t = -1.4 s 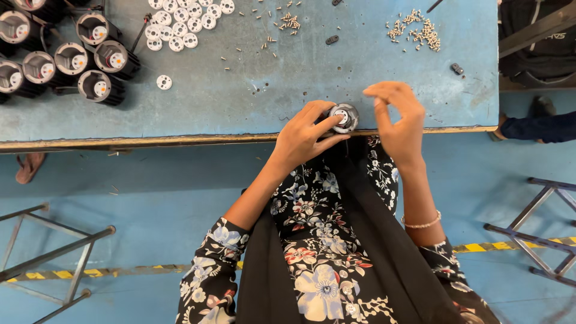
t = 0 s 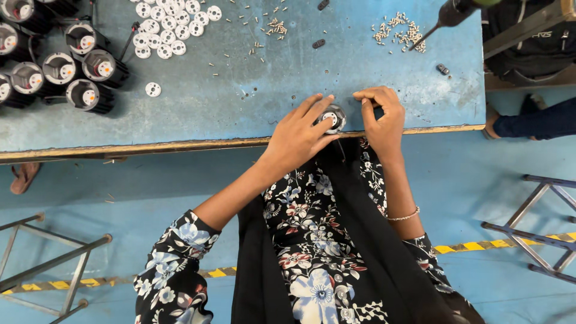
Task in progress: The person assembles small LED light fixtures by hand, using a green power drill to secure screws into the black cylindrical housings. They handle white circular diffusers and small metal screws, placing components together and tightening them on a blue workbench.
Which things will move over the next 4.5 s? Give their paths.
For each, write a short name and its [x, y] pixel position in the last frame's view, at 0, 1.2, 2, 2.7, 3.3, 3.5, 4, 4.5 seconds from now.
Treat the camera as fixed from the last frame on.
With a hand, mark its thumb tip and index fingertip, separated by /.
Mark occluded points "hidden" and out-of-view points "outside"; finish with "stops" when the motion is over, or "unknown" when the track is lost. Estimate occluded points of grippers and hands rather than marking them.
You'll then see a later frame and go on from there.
left hand: [336, 137]/[330, 120] [330, 137]/[330, 114] [327, 139]/[326, 123] [324, 132]/[327, 121] [329, 138]/[329, 115] [331, 137]/[331, 115] [326, 134]/[330, 118] [331, 137]/[329, 116]

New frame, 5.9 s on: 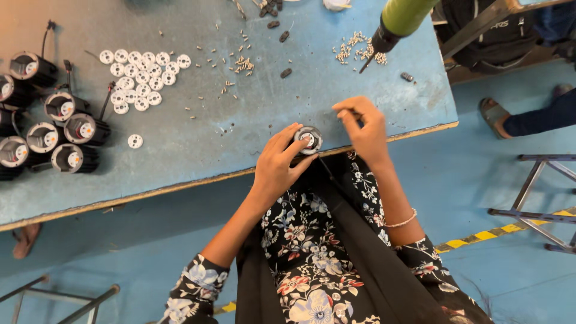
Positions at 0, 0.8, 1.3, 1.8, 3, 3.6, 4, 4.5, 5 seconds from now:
black cylindrical LED housing with white insert: [307, 140] [303, 131] [302, 129] [303, 131] [314, 133] [315, 128] [317, 128] [319, 130] [319, 132]
green power drill: [402, 18] [402, 18] [402, 18] [402, 18] [402, 18] [402, 18] [402, 18] [402, 18] outside
small metal screw: hidden hidden hidden hidden [364, 70] [368, 63] [354, 53] [371, 70] [384, 88]
left hand: [314, 155]/[306, 138] [314, 143]/[303, 129] [312, 142]/[302, 127] [316, 145]/[306, 130] [323, 147]/[313, 129] [325, 143]/[314, 128] [326, 143]/[317, 127] stops
right hand: [344, 111]/[338, 107] [352, 70]/[356, 67] [366, 61]/[364, 54] [362, 66]/[363, 61] [365, 75]/[363, 68] [369, 63]/[369, 60] [359, 53]/[356, 48] [373, 73]/[375, 70] [387, 90]/[395, 79]

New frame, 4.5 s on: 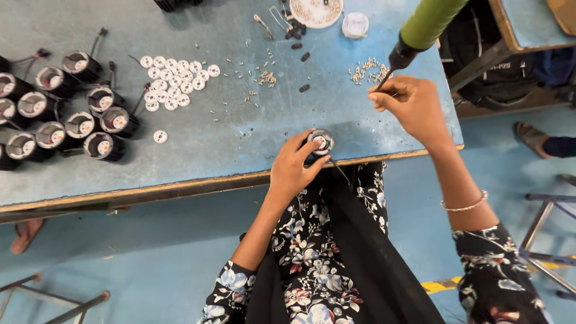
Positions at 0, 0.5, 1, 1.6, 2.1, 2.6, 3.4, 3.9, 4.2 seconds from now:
black cylindrical LED housing with white insert: [319, 144] [319, 146] [322, 146] [323, 149] [323, 150] [325, 151] [327, 157] stops
green power drill: [428, 22] [462, 30] [449, 34] [430, 55] [430, 52] [432, 68] [422, 120] [418, 126] [415, 122]
small metal screw: [370, 94] [381, 110] [364, 121] [350, 121] [354, 100] [352, 113] [328, 143] [323, 146] hidden
left hand: [325, 158]/[318, 143] [326, 160]/[318, 145] [328, 160]/[320, 143] [328, 162]/[322, 146] [328, 164]/[321, 148] [328, 166]/[323, 148] [328, 173]/[323, 155] stops
right hand: [372, 96]/[374, 94] [384, 111]/[392, 102] [369, 122]/[368, 114] [352, 125]/[356, 118] [425, 54]/[405, 40] [467, 52]/[432, 38] [420, 120]/[433, 110] [475, 137]/[414, 101] [464, 139]/[407, 106]

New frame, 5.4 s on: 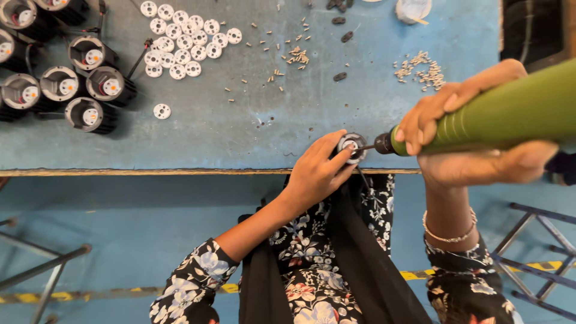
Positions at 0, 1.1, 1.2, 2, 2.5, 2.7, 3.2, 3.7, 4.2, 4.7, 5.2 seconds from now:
black cylindrical LED housing with white insert: [351, 148] [352, 141] [351, 140] [353, 138] [352, 136] stops
green power drill: [500, 112] [561, 108] [556, 110] [498, 112] [566, 95] outside outside outside outside outside [572, 137]
small metal screw: hidden hidden hidden hidden hidden hidden hidden hidden [390, 132] [365, 156] [363, 156]
left hand: [351, 163]/[349, 145] [355, 159]/[351, 142] [354, 159]/[351, 141] [355, 155]/[350, 137] [354, 156]/[352, 136] [354, 157]/[351, 138] [409, 77]/[410, 72] [410, 63]/[405, 57] [384, 134]/[378, 118] [357, 158]/[349, 139] [361, 159]/[352, 134]
right hand: [552, 158]/[460, 103] [572, 157]/[475, 104] [560, 161]/[469, 107] [513, 153]/[441, 102] outside/[561, 71] outside outside outside outside outside/[553, 142] outside/[535, 138]

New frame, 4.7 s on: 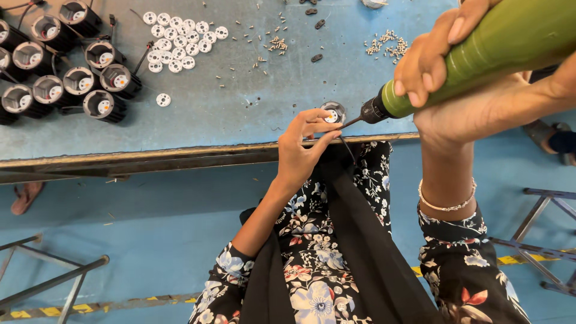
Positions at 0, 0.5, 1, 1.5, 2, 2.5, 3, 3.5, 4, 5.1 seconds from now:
black cylindrical LED housing with white insert: [331, 115] [331, 115] [330, 124] [335, 129] [337, 128] [337, 132] [337, 130] stops
green power drill: [491, 50] [467, 55] [486, 54] [481, 42] [457, 45] [466, 42] [462, 40] [457, 40] [499, 30] [456, 45]
small metal screw: [340, 129] [338, 128] [347, 126] [342, 121] [342, 113] [348, 108] [346, 108] [341, 110] [366, 114] [333, 118]
left hand: [335, 132]/[324, 115] [338, 132]/[325, 108] [342, 134]/[319, 96] [344, 143]/[328, 112] [341, 146]/[337, 126] [339, 148]/[334, 129] [340, 145]/[335, 128] [343, 144]/[333, 124] [349, 145]/[339, 100] [343, 143]/[332, 102]
right hand: outside/[458, 63] outside/[446, 65] outside/[460, 64] [533, 64]/[435, 58] [505, 62]/[425, 57] [506, 63]/[426, 57] [489, 62]/[414, 56] [507, 64]/[419, 50] [563, 58]/[447, 44] [494, 74]/[404, 65]

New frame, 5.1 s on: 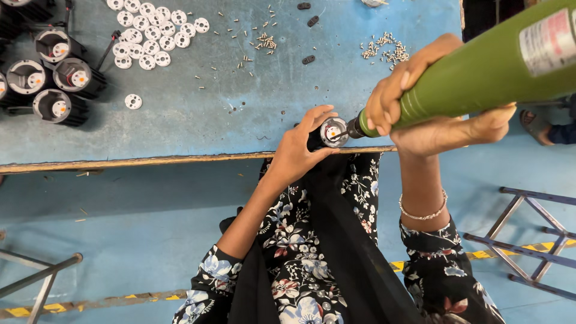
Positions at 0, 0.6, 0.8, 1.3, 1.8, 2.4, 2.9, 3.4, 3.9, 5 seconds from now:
black cylindrical LED housing with white insert: [331, 133] [331, 134] [332, 134] [332, 134] [332, 133] [337, 133] [338, 135] [341, 127] [342, 128] hidden
green power drill: [481, 72] [484, 83] [482, 79] [484, 80] [491, 71] [537, 82] [542, 76] [563, 83] outside [496, 82]
left hand: [337, 152]/[328, 107] [337, 154]/[329, 108] [337, 154]/[330, 109] [337, 155]/[329, 111] [338, 153]/[330, 114] [339, 152]/[336, 133] [344, 158]/[340, 135] [338, 128]/[338, 123] [336, 126]/[337, 121] [334, 119]/[333, 121]
right hand: [525, 115]/[416, 83] [514, 119]/[406, 94] [532, 119]/[414, 89] [511, 118]/[404, 94] [541, 111]/[419, 86] outside/[476, 80] outside/[463, 74] outside/[497, 78] outside/[489, 90] [564, 113]/[462, 87]

